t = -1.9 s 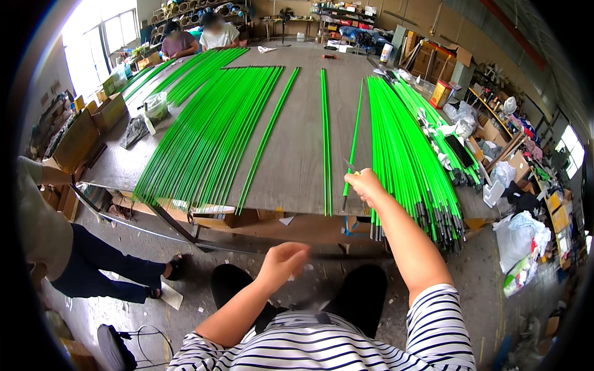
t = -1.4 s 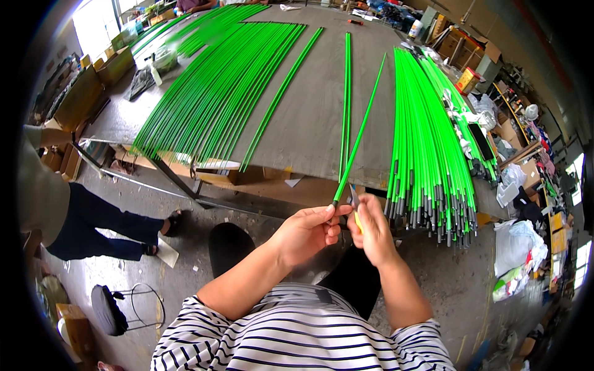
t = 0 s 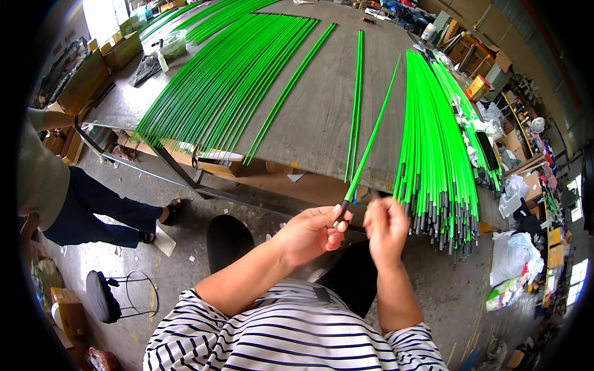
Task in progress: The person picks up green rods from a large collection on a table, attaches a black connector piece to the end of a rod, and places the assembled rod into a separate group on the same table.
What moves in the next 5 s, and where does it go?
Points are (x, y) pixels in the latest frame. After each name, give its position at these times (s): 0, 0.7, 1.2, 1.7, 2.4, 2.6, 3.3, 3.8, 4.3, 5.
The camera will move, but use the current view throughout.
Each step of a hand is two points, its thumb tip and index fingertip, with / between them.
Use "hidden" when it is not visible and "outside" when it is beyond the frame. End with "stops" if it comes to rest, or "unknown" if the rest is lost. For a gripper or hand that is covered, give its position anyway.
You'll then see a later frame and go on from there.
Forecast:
green rod with black end: (374, 133) (476, 174) (468, 214) (471, 216) (469, 217) (469, 218) (398, 206) (399, 226) (394, 226) (384, 222)
knife with yellow handle: (378, 198) (382, 168) stops
left hand: (338, 206)/(348, 216) (342, 229)/(340, 212) (337, 227)/(337, 214) (337, 228)/(338, 217) (341, 232)/(340, 219) (340, 232)/(339, 219) (180, 221)/(181, 222) (141, 256)/(145, 256) (140, 255)/(143, 256) (109, 245)/(112, 244)
right hand: (372, 202)/(371, 209) (359, 211)/(357, 209) (365, 221)/(364, 214) (368, 222)/(366, 216) (369, 226)/(367, 219) (367, 226)/(365, 220) (483, 191)/(474, 189) (518, 182)/(515, 181) (522, 184)/(516, 180) (516, 189)/(520, 184)

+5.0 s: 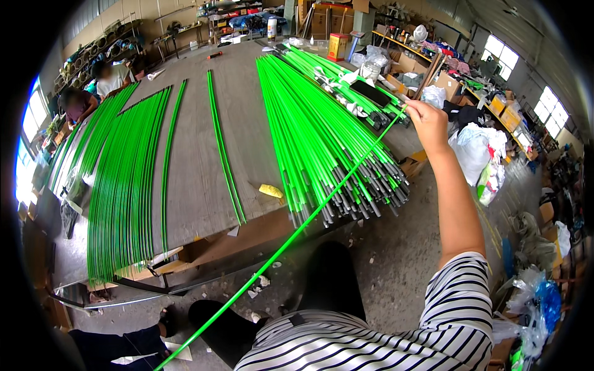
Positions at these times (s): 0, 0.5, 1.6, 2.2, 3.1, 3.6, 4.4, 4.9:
green rod with black end: (295, 236) (163, 299) (220, 153) (210, 156) (219, 148) stops
green rod with black end: hidden hidden hidden hidden (232, 146) (211, 165) stops
knife with yellow handle: (267, 189) (267, 189) (267, 189) (267, 189) (259, 228) (253, 259) hidden hidden
right hand: (408, 109)/(409, 100) (311, 284)/(310, 283) (295, 264)/(290, 269) (287, 270)/(286, 279) (267, 184)/(269, 186) (243, 260)/(245, 257) (250, 261)/(242, 260) (254, 259)/(246, 254)

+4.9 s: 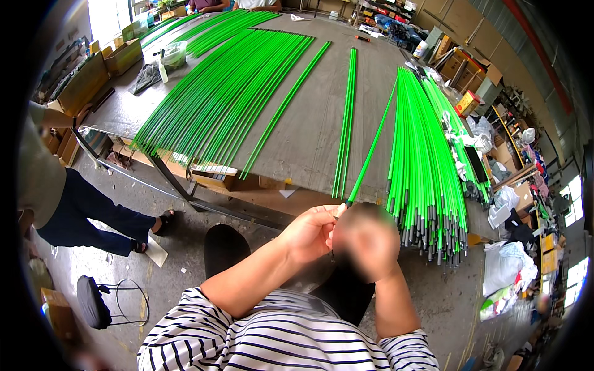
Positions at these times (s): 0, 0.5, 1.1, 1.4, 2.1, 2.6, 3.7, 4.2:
green rod with black end: (375, 141) (383, 140) (379, 117) (446, 230) (440, 233) (437, 232) (438, 233) (429, 244)
left hand: (341, 204)/(342, 216) (326, 198)/(339, 205) (295, 225)/(291, 221) (307, 243)/(312, 229) (306, 244)/(308, 233) (309, 246)/(311, 235) (312, 243)/(314, 234) (330, 241)/(333, 237)
right hand: (349, 234)/(346, 225) (370, 181)/(368, 182) (303, 211)/(307, 211) (341, 235)/(339, 231) (353, 236)/(349, 231) (352, 238)/(348, 233) (354, 237)/(350, 234) (370, 230)/(368, 230)

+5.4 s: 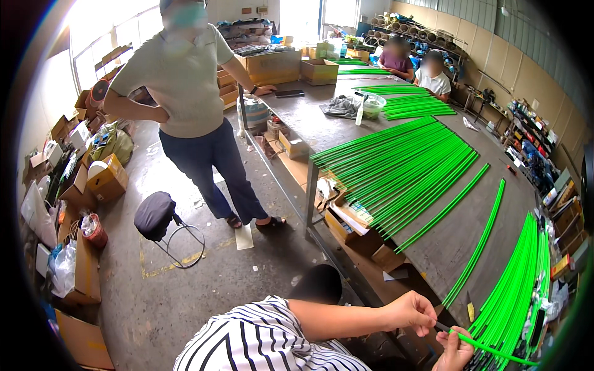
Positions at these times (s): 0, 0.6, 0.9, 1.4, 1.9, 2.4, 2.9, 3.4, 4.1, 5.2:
green rod with black end: (497, 352) (491, 337) (468, 330) (421, 331) (456, 352) (454, 353) (451, 348) (454, 342) (426, 296) (473, 242)
left hand: (434, 323)/(433, 322) (389, 299)/(388, 299) (348, 281)/(350, 281) (281, 255)/(281, 255) (237, 231)/(242, 234) (231, 231)/(231, 233) (231, 226)/(232, 229) (230, 224)/(231, 225) (225, 126)/(236, 120) (463, 250)/(458, 250)
right hand: (453, 330)/(453, 328) (485, 337)/(480, 333) (512, 344)/(511, 338) unknown

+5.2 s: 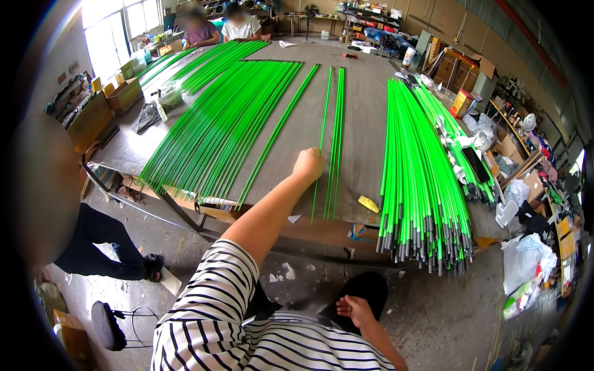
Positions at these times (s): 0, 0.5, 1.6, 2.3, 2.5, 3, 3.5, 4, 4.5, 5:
green rod with black end: (322, 141) (326, 143) (329, 146) (326, 161) (327, 158) (329, 143) stops
green rod with black end: hidden hidden hidden hidden hidden hidden hidden hidden (387, 157) (358, 160)
left hand: (322, 155)/(317, 157) (325, 156)/(320, 158) (330, 155)/(325, 159) (330, 151)/(325, 151) (331, 153)/(325, 151) (321, 151)/(317, 148) (326, 249)/(323, 245) (299, 285)/(299, 281) (302, 287)/(301, 284) (325, 245)/(336, 250)
right hand: (347, 295)/(342, 299) (342, 299)/(339, 301) (341, 300)/(338, 303) (330, 293)/(328, 295) (328, 292)/(326, 294) (330, 290)/(330, 301) (342, 268)/(349, 276) (368, 192)/(367, 192) (381, 192)/(385, 193) (335, 229)/(339, 239)

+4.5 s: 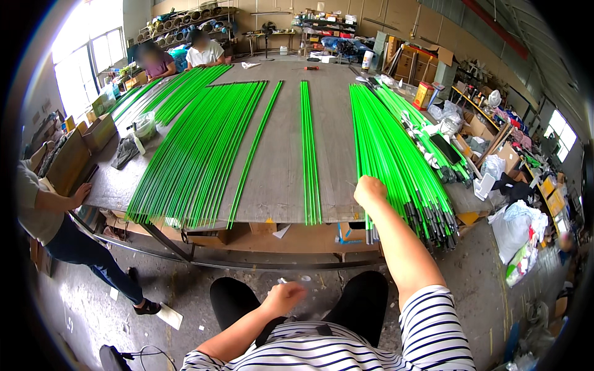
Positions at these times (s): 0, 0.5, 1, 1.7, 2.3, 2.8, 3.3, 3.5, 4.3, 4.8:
green rod with black end: (358, 158) (333, 163) (330, 181) (330, 181) (328, 182) (328, 178) (322, 175) (325, 175) (271, 153) (383, 141)
knife with yellow handle: hidden hidden (336, 255) (343, 269) (332, 267) (328, 274) (359, 192) (358, 192) (353, 192) (350, 192)
left hand: (302, 293)/(302, 291) (317, 246)/(328, 248) (317, 248)/(329, 248) (317, 253)/(330, 254) (317, 255)/(330, 258) (314, 250)/(326, 254) (307, 245)/(321, 246) (313, 245)/(324, 244) (350, 297)/(365, 284) (299, 305)/(308, 310)
right hand: (359, 191)/(363, 191) (323, 230)/(329, 239) (343, 256)/(339, 259) (330, 266)/(336, 266) (328, 270)/(335, 270) (321, 277)/(327, 275) (355, 196)/(359, 188) (356, 184)/(361, 174) (370, 240)/(339, 231) (377, 174)/(362, 169)

